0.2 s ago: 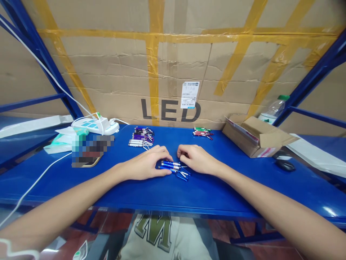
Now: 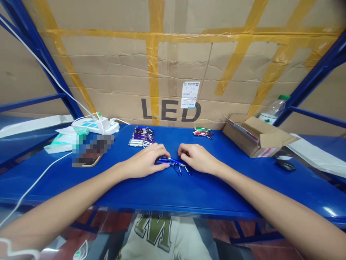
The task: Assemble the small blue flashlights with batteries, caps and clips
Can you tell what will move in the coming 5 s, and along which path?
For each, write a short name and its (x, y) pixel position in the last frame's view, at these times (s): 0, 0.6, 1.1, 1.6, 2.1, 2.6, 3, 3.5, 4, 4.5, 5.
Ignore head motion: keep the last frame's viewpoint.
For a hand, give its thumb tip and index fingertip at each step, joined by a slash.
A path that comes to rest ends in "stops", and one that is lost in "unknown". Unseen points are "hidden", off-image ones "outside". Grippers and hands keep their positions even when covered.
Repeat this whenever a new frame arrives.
small blue flashlight with clip: (168, 160) (166, 158) (166, 158) (167, 157) (166, 157) (165, 157) (165, 156) (167, 157) (168, 157) (168, 157) (174, 154)
left hand: (170, 164)/(171, 160) (170, 166)/(171, 158) (169, 166)/(171, 158) (171, 166)/(172, 158) (169, 164)/(169, 157) (170, 165)/(171, 158) (169, 163)/(165, 156) stops
right hand: (183, 154)/(181, 158) (183, 162)/(178, 161) (177, 161)/(176, 162) (182, 162)/(179, 163) (180, 153)/(177, 155) (182, 149)/(180, 152) (173, 165)/(167, 156) (178, 160)/(173, 158) (175, 163)/(174, 162) (175, 165)/(176, 165) (175, 157)/(178, 157)

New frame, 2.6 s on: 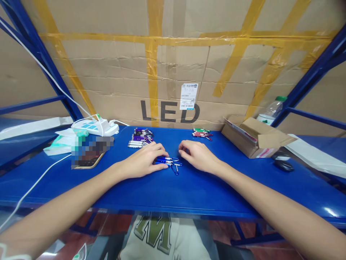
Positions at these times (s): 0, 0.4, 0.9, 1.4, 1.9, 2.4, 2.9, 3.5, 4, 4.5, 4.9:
small blue flashlight with clip: (164, 158) (164, 157) (166, 158) (167, 159) (168, 158) (173, 155) (183, 145) (181, 150) (176, 152) stops
small blue flashlight with clip: (163, 160) (164, 159) (165, 160) (167, 161) (168, 160) (170, 157) stops
left hand: (169, 167)/(170, 159) (168, 164)/(165, 157) (166, 165)/(164, 157) (170, 168)/(167, 159) (170, 167)/(165, 158) (170, 164)/(166, 158) (160, 135)/(165, 139) (149, 123)/(162, 133) (148, 123)/(162, 133) stops
right hand: (181, 150)/(180, 153) (172, 166)/(167, 157) (177, 162)/(173, 159) (174, 164)/(174, 163) (174, 166)/(175, 166) (174, 158)/(178, 158) (179, 146)/(177, 145) (174, 153)/(174, 154) (175, 154)/(169, 154) (175, 156)/(169, 154) (175, 157)/(169, 155)

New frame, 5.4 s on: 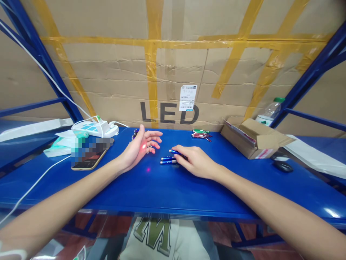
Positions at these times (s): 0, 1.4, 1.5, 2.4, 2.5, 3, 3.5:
small blue flashlight with clip: (177, 152) (178, 153) (178, 152) (177, 158) (176, 162) (174, 172) (170, 175)
left hand: (146, 122)/(162, 135) (139, 121)/(164, 127) (139, 121)/(164, 127) (141, 122)/(166, 129) stops
right hand: (175, 156)/(170, 153) (177, 156)/(172, 155) (176, 156)/(172, 154) (174, 162)/(170, 161) (173, 166)/(170, 165) (172, 178)/(170, 176) (172, 166)/(169, 166)

